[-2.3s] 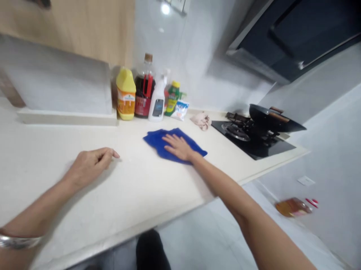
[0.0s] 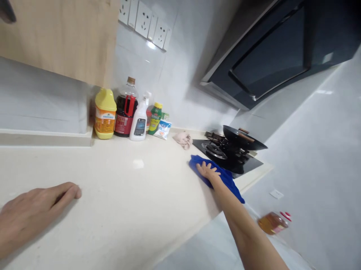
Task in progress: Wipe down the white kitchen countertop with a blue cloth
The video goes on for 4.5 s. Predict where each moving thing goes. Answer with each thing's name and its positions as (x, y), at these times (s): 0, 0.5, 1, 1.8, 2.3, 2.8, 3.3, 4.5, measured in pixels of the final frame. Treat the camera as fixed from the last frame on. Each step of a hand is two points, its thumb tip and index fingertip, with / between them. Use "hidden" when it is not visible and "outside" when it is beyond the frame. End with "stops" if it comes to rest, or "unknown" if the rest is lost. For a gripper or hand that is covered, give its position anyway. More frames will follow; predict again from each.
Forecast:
blue cloth: (215, 176) (178, 155) (168, 152) (86, 243) (153, 263) (195, 193) (164, 172) (5, 259)
right hand: (196, 164)/(203, 163) (162, 147)/(169, 145) (152, 150)/(156, 145) (71, 236)/(82, 197) (148, 244)/(138, 219) (184, 188)/(182, 177) (150, 162)/(156, 156) (20, 233)/(42, 195)

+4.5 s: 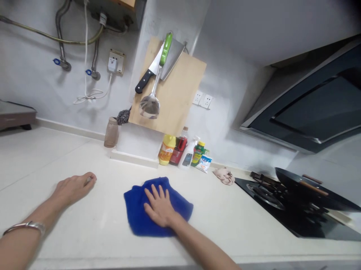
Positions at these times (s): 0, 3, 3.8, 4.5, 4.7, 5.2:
blue cloth: (157, 208) (237, 208) stops
white spray bottle: (188, 155) (193, 170) (177, 181) stops
left hand: (95, 178)/(94, 182) (90, 178)/(90, 182) (90, 180)/(93, 183) (89, 181)/(93, 183) (88, 183)/(93, 183) (86, 184)/(92, 184)
right hand: (144, 205)/(146, 190) (195, 150)/(200, 152) (181, 159)/(180, 157) (183, 153)/(175, 150) (183, 153)/(174, 156) (177, 154)/(171, 151)

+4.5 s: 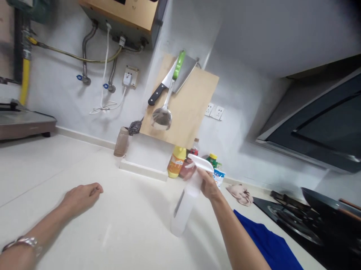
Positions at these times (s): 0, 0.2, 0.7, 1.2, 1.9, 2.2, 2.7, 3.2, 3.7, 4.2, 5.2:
white spray bottle: (188, 200) (188, 200) (188, 200) (155, 208) (118, 207) (132, 212) (172, 221) (189, 224) (137, 218) (109, 202) outside
left hand: (98, 192)/(102, 194) (97, 193)/(102, 194) (95, 194)/(101, 195) (100, 202)/(107, 203) (100, 210)/(97, 218) (100, 209)/(98, 217) (101, 213)/(96, 223) (101, 213)/(95, 223) (102, 213)/(100, 220) (103, 220)/(101, 219) (106, 206)/(93, 210)
right hand: (198, 168)/(188, 164) (198, 167)/(188, 170) (191, 169)/(184, 164) (158, 167)/(153, 167) (104, 153)/(109, 167) (119, 159)/(123, 173) (153, 174)/(156, 193) (163, 186)/(169, 205) (114, 163)/(120, 180) (92, 149)/(100, 159) (226, 212)/(233, 232)

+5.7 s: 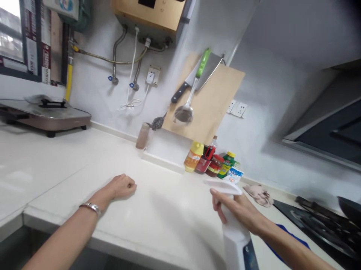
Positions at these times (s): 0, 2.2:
blue cloth: (289, 240) (295, 250)
white spray bottle: (237, 234) (222, 166)
right hand: (214, 188)/(219, 209) (265, 224)/(266, 219)

